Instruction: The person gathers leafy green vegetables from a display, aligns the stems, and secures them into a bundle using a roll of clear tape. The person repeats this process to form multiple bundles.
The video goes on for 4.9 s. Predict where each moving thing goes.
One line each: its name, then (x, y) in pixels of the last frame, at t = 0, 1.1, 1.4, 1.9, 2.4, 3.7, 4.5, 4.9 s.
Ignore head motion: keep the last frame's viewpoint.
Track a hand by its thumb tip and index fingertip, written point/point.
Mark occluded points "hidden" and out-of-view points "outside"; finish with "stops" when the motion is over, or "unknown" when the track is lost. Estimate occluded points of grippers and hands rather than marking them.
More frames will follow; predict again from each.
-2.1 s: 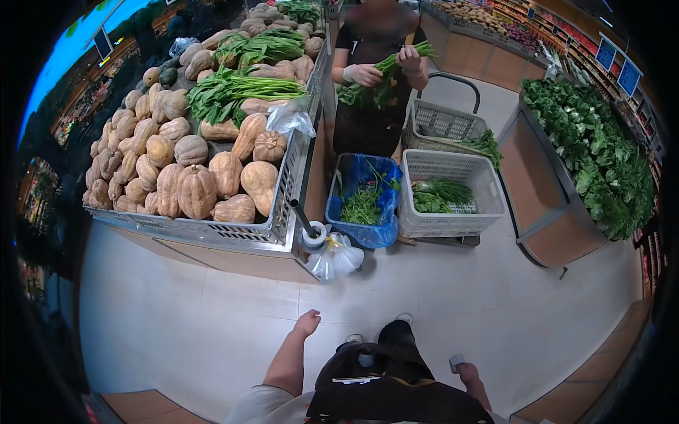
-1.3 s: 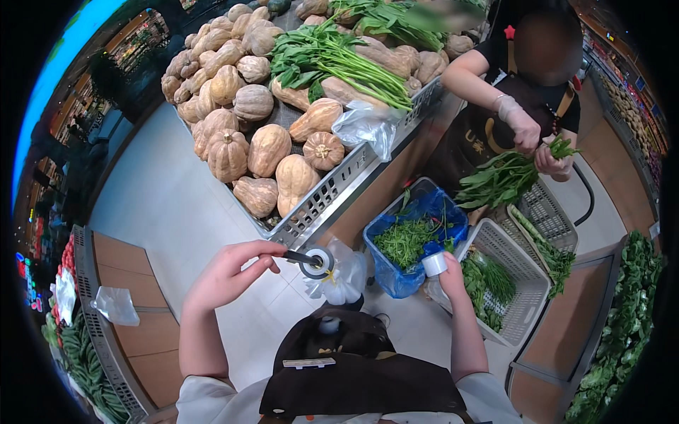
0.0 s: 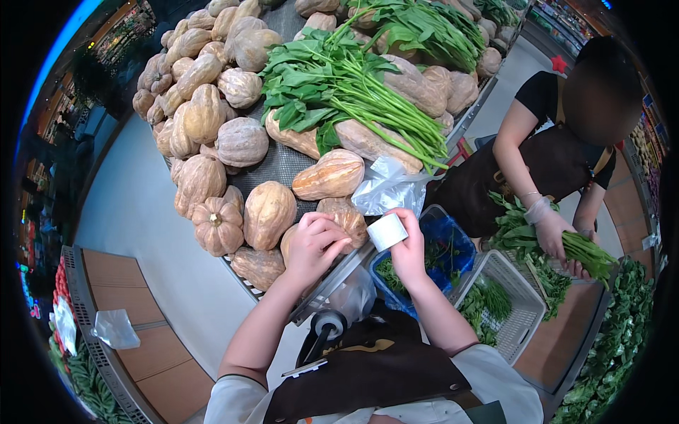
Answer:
roll of clear tape: (387, 232) (424, 106) (420, 111) (417, 99) (408, 103) (419, 149) (425, 191) (419, 193)
bunch of long-stemmed leafy greens: (348, 93) (348, 93) (350, 90) (351, 90) (343, 96) (340, 111) (330, 132) (327, 137)
left hand: (345, 242)/(345, 236) (406, 117)/(405, 116) (404, 110)/(404, 112) (395, 102)/(396, 109) (395, 113)/(401, 117) (380, 135)/(368, 132) (365, 167)/(356, 157) (367, 170)/(360, 159)
right hand: (386, 230)/(389, 217) (429, 106)/(421, 117) (425, 111)/(420, 117) (424, 99)/(412, 103) (410, 108)/(405, 121) (418, 159)/(410, 152) (400, 202)/(393, 195) (397, 203)/(388, 194)

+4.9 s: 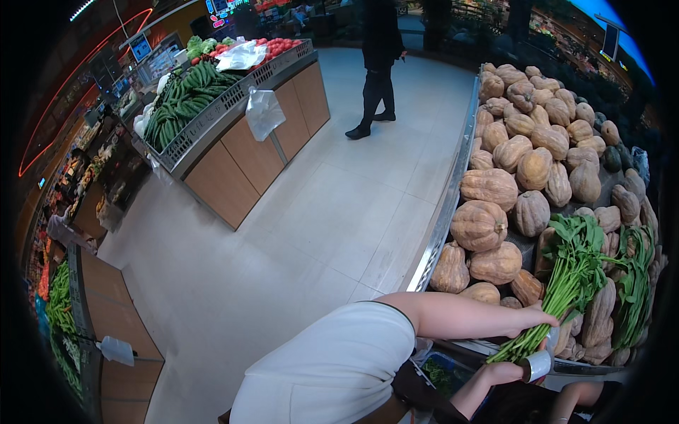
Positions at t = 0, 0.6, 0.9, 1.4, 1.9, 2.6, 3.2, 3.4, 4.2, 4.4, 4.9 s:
roll of clear tape: (538, 365) (537, 366) (521, 392) (520, 394) (527, 390) (510, 413) (519, 419) (480, 407) (518, 323) (522, 317) (526, 318)
bunch of long-stemmed leafy greens: (564, 282) (573, 289) (574, 297) (572, 294) (572, 295) (569, 298) (568, 290) (563, 288) (550, 272) stops
left hand: (555, 322)/(554, 312) (553, 327)/(553, 324) (553, 329)/(552, 333) (551, 326)/(549, 330) (552, 306)/(552, 328) (560, 310)/(558, 331) (550, 307)/(547, 322) (548, 296)/(545, 312) (533, 266)/(536, 281) stops
right hand: (529, 353)/(529, 344) (537, 359)/(543, 342) (527, 376)/(541, 367) (526, 381)/(540, 374) (534, 376)/(547, 368) (518, 407)/(525, 392) (525, 409)/(519, 405) (481, 400)/(484, 393) (522, 324)/(528, 319) (527, 318)/(529, 313) (536, 314)/(541, 313)

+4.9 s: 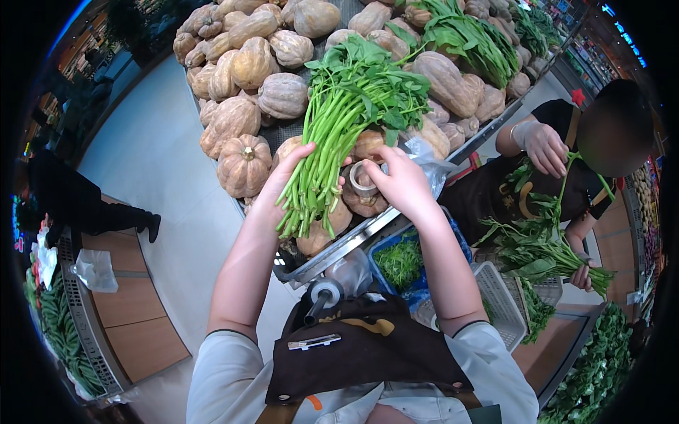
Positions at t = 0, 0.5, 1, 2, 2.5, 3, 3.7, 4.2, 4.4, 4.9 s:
bunch of long-stemmed leafy greens: (339, 121) (340, 103) (320, 104) (290, 160) (292, 169) (291, 172) (293, 173) stops
left hand: (312, 143)/(337, 140) (320, 109)/(343, 122) (318, 156)/(317, 131) (293, 228)/(298, 204) (302, 225)/(305, 206) (302, 226)/(305, 206) (302, 231)/(302, 207) (307, 233)/(305, 209) stops
right hand: (372, 162)/(379, 153) (383, 125)/(357, 137) (313, 116)/(309, 110) (312, 225)/(321, 205) (319, 217)/(317, 207) (330, 228)/(323, 228) (317, 231)/(324, 222) (324, 233)/(332, 225) (327, 236)/(333, 228) (323, 236)/(326, 225)

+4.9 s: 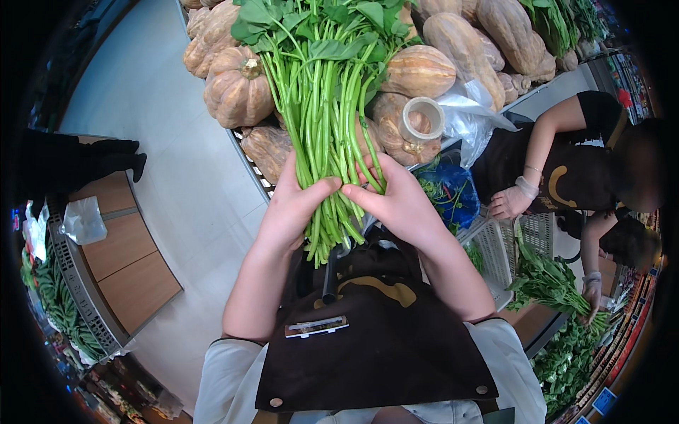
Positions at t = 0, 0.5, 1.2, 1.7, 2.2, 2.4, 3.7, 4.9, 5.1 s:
bunch of long-stemmed leafy greens: (319, 100) (321, 96) (306, 93) (291, 81) (297, 77) (287, 80) (267, 71) (321, 92) (320, 92)
left hand: (335, 180)/(323, 147) (335, 182)/(331, 153) (307, 173)/(342, 141) (278, 133)/(345, 127) (255, 127)/(340, 106) (262, 145)/(347, 123) (299, 180)/(342, 135) (314, 181)/(333, 142) (316, 180)/(334, 141)
right hand: (352, 189)/(353, 172) (343, 161)/(339, 174) (366, 136)/(341, 132) (411, 19)/(448, 16) unknown

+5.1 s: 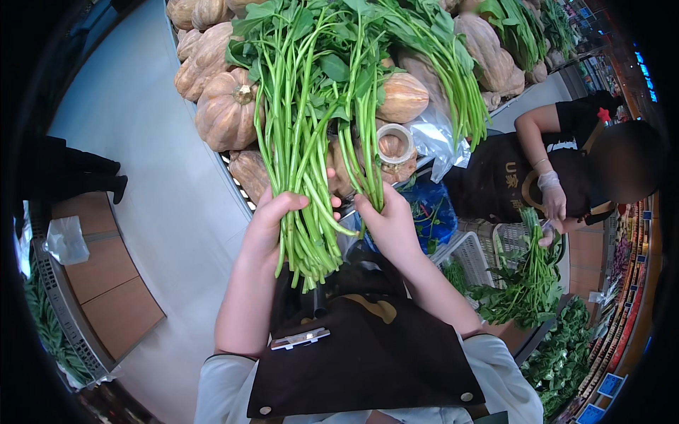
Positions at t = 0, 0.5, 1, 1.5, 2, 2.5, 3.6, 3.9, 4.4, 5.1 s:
bunch of long-stemmed leafy greens: (304, 119) (305, 125) (305, 127) (308, 128) (313, 128) (315, 127) (318, 131) stops
left hand: (304, 201)/(318, 164) (298, 203)/(315, 173) (304, 208)/(311, 174) (283, 182)/(319, 171) (314, 202)/(315, 169) (330, 195)/(320, 161) (325, 196)/(317, 161) (316, 187)/(312, 160) (321, 191)/(313, 160) (298, 181)/(326, 179)
right hand: (355, 199)/(359, 185) (343, 193)/(331, 189) (319, 206)/(328, 190) (333, 211)/(334, 188) (324, 211)/(333, 185) (324, 229)/(328, 180) (329, 234)/(331, 175) (332, 233)/(329, 178) (325, 241)/(333, 175) (331, 241)/(323, 192)

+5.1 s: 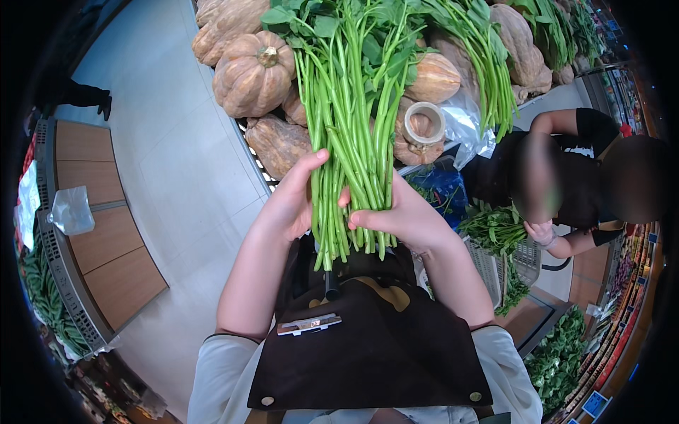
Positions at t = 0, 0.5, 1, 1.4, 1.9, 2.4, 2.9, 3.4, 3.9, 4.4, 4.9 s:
left hand: (321, 152)/(350, 153) (342, 171)/(350, 154) (341, 173)/(345, 152) (347, 185)/(337, 145) (348, 189)/(341, 151) (350, 188)/(344, 152) (353, 196)/(350, 165) (351, 194)/(352, 171) (343, 193)/(337, 166) (357, 187)/(350, 161) (346, 192)/(345, 171)
right hand: (351, 219)/(346, 167) (360, 212)/(360, 163) (353, 207)/(360, 154) (363, 207)/(359, 169) (356, 203)/(355, 164) (353, 206)/(352, 161) (373, 191)/(370, 149) (353, 208)/(358, 155) (367, 215)/(363, 168) (350, 224)/(363, 168) (365, 224)/(359, 184)

